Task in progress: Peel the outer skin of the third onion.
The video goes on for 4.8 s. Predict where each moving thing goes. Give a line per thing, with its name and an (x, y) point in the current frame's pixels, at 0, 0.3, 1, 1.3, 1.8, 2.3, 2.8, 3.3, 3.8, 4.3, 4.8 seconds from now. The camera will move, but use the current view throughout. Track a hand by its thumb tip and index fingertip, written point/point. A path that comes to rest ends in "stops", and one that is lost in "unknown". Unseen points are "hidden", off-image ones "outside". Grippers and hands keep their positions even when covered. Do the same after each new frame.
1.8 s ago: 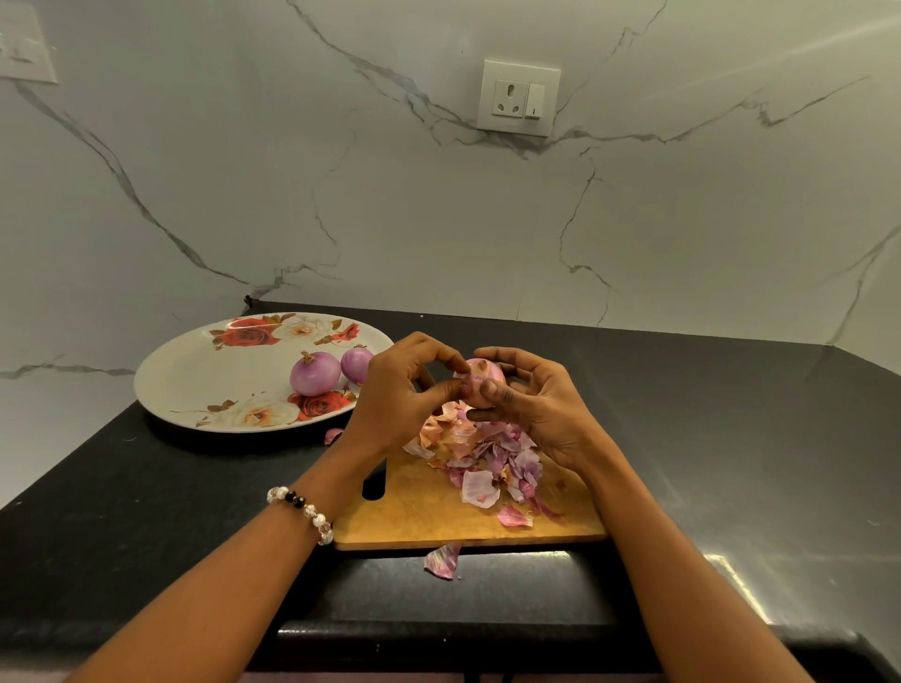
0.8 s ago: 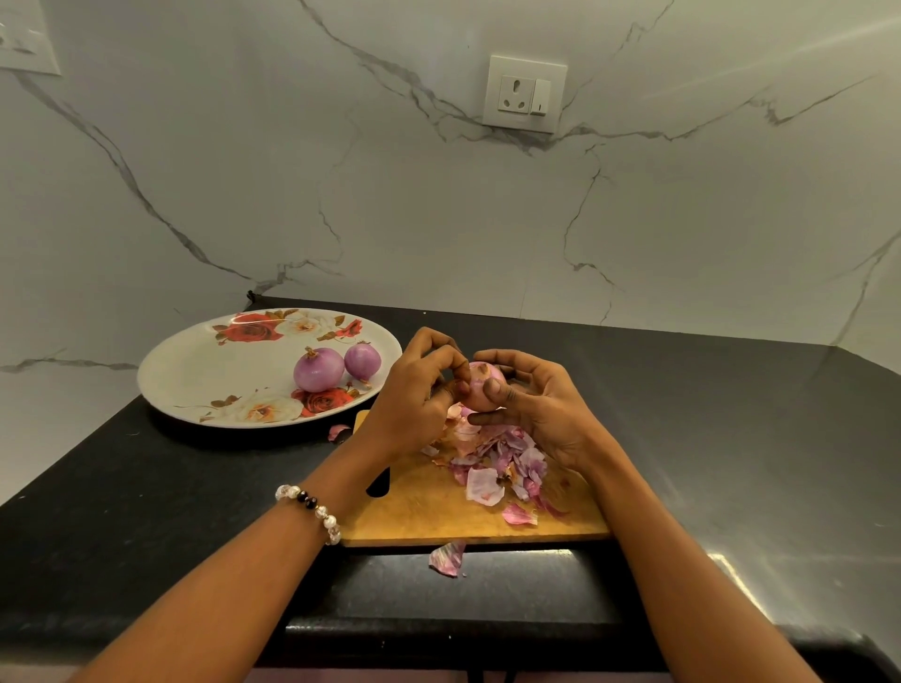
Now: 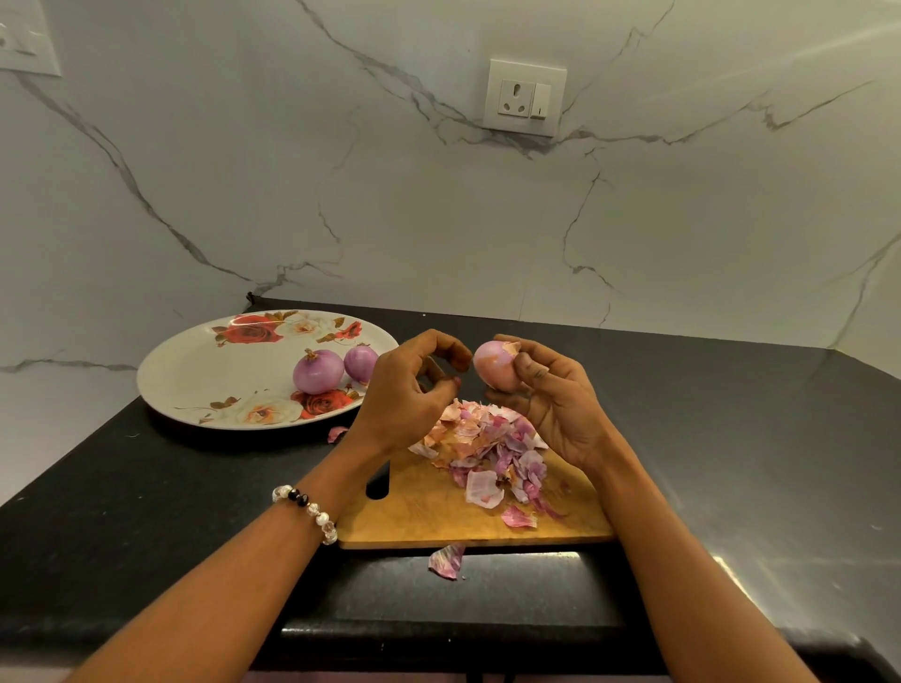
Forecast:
small red onion: (498, 365) (490, 376) (486, 380) (489, 375) (487, 380) (486, 375) (484, 376) (487, 374) (497, 363) (503, 360) (476, 372)
left hand: (459, 375)/(466, 356) (467, 368)/(469, 353) (458, 379)/(472, 367) (456, 376)/(469, 359) (470, 381)/(476, 372) (474, 368)/(466, 354) (454, 374)/(460, 354) (467, 365)/(463, 364) (457, 373)/(463, 363) (457, 367)/(464, 358) (470, 364)/(463, 342)
right hand: (516, 361)/(497, 344) (505, 372)/(485, 354) (501, 374)/(482, 358) (504, 371)/(486, 353) (500, 377)/(479, 359) (496, 374)/(484, 352) (485, 384)/(485, 350) (483, 384)/(489, 351) (505, 363)/(498, 341) (519, 352)/(501, 339) (483, 382)/(476, 347)

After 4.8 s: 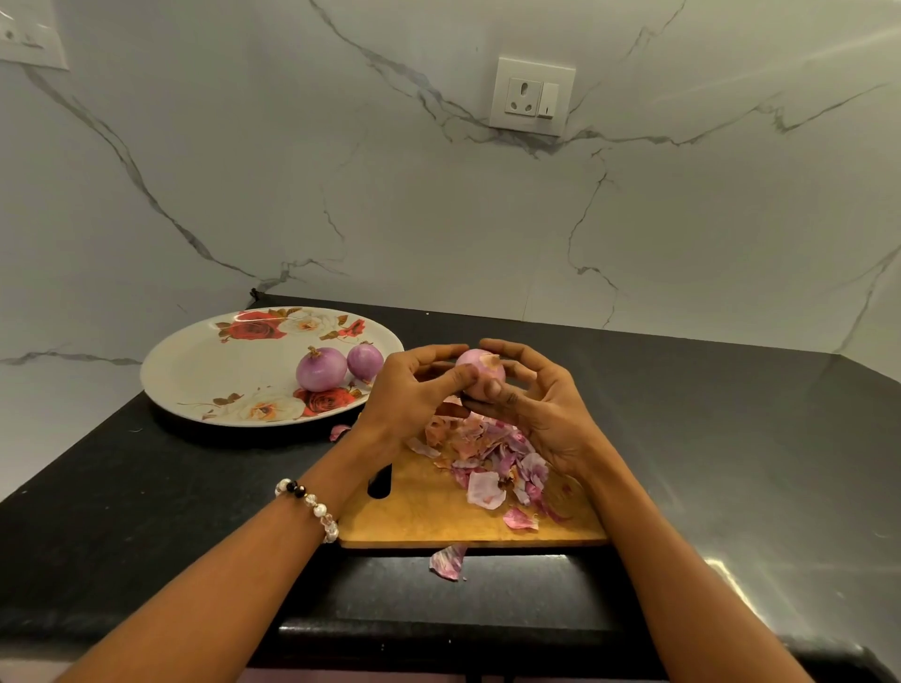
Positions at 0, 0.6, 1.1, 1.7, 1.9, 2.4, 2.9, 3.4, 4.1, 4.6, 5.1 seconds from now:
left hand: (474, 365)/(467, 342) (473, 383)/(482, 366) (476, 383)/(485, 369) (474, 382)/(484, 375) (462, 393)/(478, 371) (476, 387)/(483, 377) (456, 388)/(470, 370) (473, 379)/(474, 356) (470, 383)/(470, 371) (466, 383)/(463, 376) (455, 376)/(463, 370)
right hand: (487, 383)/(480, 348) (478, 409)/(482, 358) (478, 410)/(483, 358) (479, 409)/(485, 358) (479, 408)/(488, 357) (477, 411)/(484, 360) (480, 408)/(490, 356) (487, 396)/(491, 357) (483, 407)/(485, 363) (481, 407)/(483, 365) (490, 391)/(487, 360)

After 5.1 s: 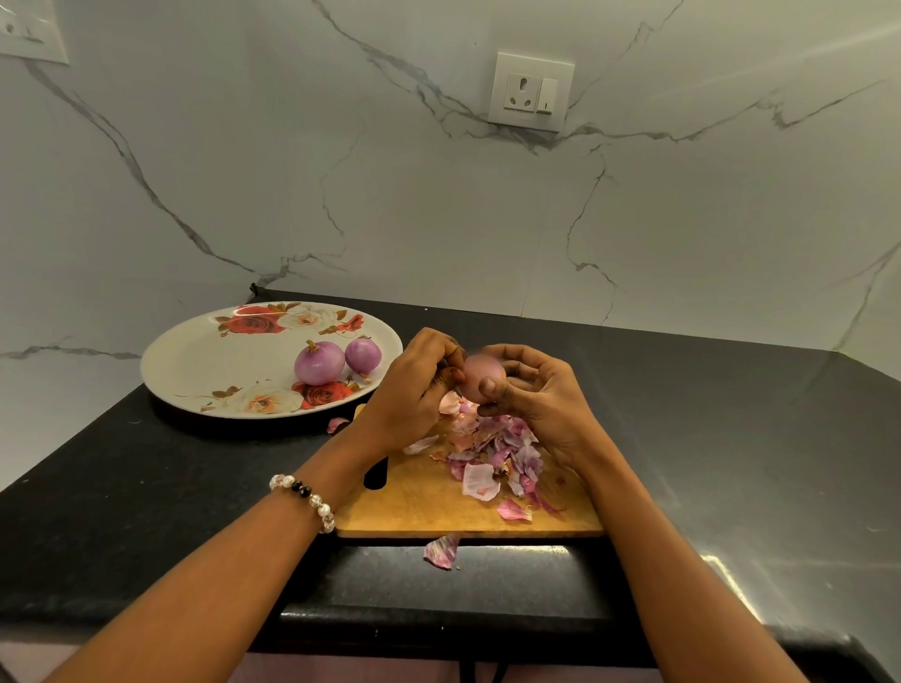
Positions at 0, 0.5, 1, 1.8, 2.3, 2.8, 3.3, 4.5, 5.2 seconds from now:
small red onion: (481, 377) (480, 380) (477, 387) (481, 373) (494, 359) (501, 357) (481, 368) (473, 364) (483, 373)
left hand: (451, 370)/(459, 364) (465, 375)/(467, 364) (458, 377)/(468, 366) (447, 378)/(464, 368) (433, 352)/(450, 343) (474, 380)/(471, 365) (477, 368)/(474, 330) (456, 369)/(463, 346) (469, 378)/(479, 360)
right hand: (485, 384)/(483, 354) (480, 390)/(480, 358) (475, 397)/(476, 362) (486, 380)/(484, 350) (516, 353)/(499, 343) (525, 350)/(502, 341) (512, 348)/(481, 351) (468, 395)/(476, 339) (480, 401)/(485, 352)

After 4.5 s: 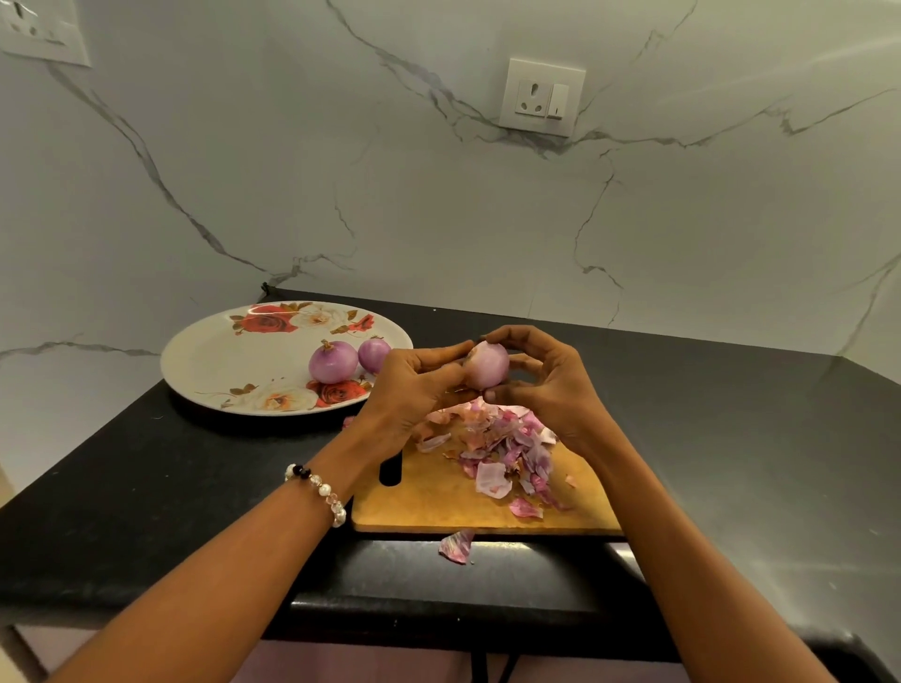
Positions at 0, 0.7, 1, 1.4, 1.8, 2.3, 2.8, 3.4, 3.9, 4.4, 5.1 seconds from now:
small red onion: (486, 365) (495, 374) (497, 370) (492, 377) (490, 382) (498, 373) (500, 369) (499, 367) (504, 358) (510, 352) (496, 361)
left hand: (469, 370)/(476, 347) (481, 379)/(491, 361) (471, 374)/(484, 361) (482, 380)/(489, 367) (480, 380)/(487, 369) (468, 361)/(471, 351) (475, 362)/(473, 352) (479, 366)/(474, 367) (473, 359)/(477, 360) (470, 349)/(476, 355) (482, 363)/(476, 344)
right hand: (481, 395)/(489, 341) (491, 402)/(497, 354) (497, 396)/(504, 346) (493, 409)/(498, 359) (491, 409)/(493, 363) (491, 401)/(501, 354) (487, 392)/(500, 349) (486, 390)/(497, 352) (493, 386)/(513, 341) (501, 377)/(521, 334) (488, 387)/(501, 337)

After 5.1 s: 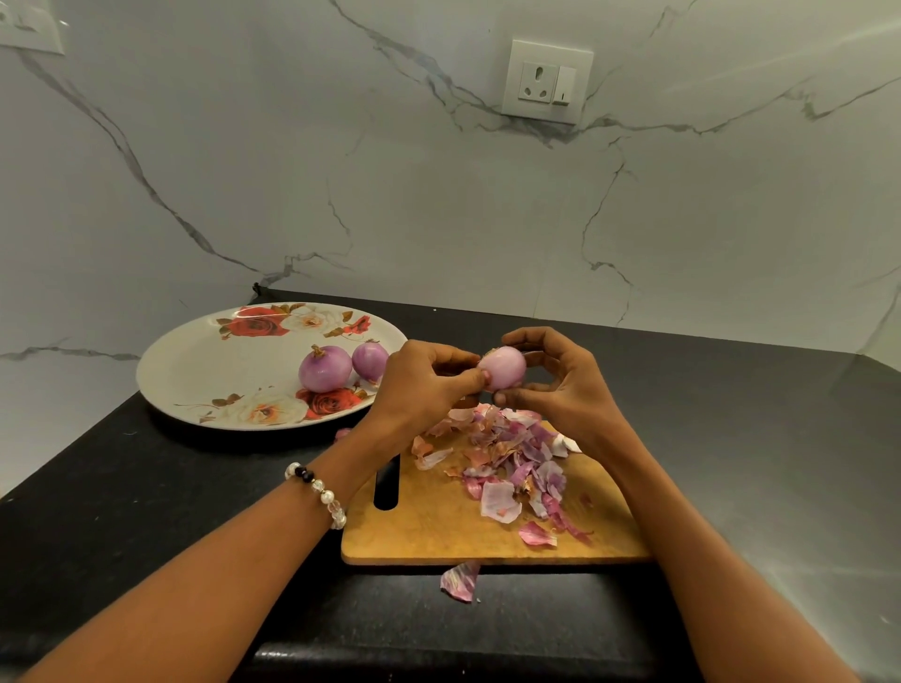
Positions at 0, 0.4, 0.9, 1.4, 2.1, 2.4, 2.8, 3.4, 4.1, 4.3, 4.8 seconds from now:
small red onion: (501, 368) (502, 367) (502, 368) (505, 366) (521, 341) (531, 333) (532, 337) (542, 340) (509, 359) (506, 363) (516, 357)
left hand: (486, 369)/(480, 349) (472, 369)/(478, 351) (480, 378)/(483, 356) (480, 370)/(482, 371) (471, 364)/(476, 371) (479, 369)/(484, 377) (494, 380)/(501, 391) (475, 363)/(486, 381) (511, 383)/(489, 343) (483, 364)/(482, 351) (476, 339)/(478, 333)
right hand: (493, 396)/(507, 341) (493, 395)/(508, 339) (494, 395)/(508, 342) (497, 393)/(512, 340) (519, 367)/(535, 320) (538, 345)/(540, 318) (551, 338)/(527, 337) (565, 330)/(538, 337) (529, 341)/(507, 358) (528, 347)/(501, 358) (535, 335)/(501, 344)

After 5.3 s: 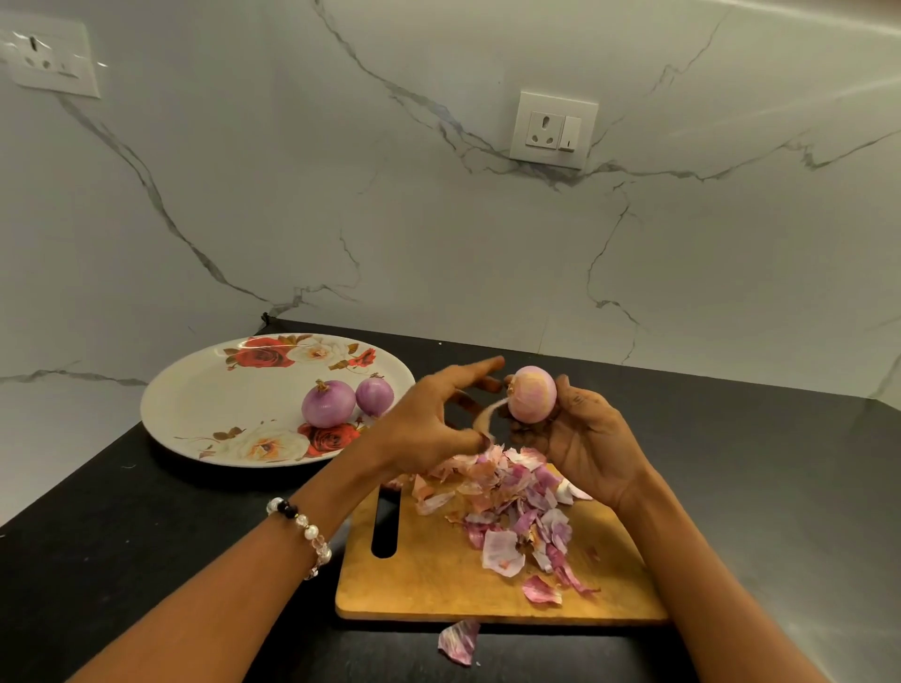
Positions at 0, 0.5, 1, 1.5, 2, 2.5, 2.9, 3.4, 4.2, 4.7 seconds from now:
small red onion: (531, 394) (512, 412) (514, 408) (508, 404) stops
left hand: (495, 431)/(500, 355) (488, 413)/(493, 387) (484, 401)/(481, 396) (482, 411)/(488, 400) (481, 410)/(484, 394) (480, 407)/(484, 394) (478, 401)/(477, 389) (478, 400)/(476, 401) (481, 400)/(480, 393) (480, 402)/(475, 401)
right hand: (555, 377)/(516, 382) (531, 388)/(496, 402) (535, 397)/(510, 388) (522, 407)/(513, 376) (523, 408)/(514, 375) (524, 406)/(515, 375) (520, 406)/(519, 366) (510, 416)/(516, 365) stops

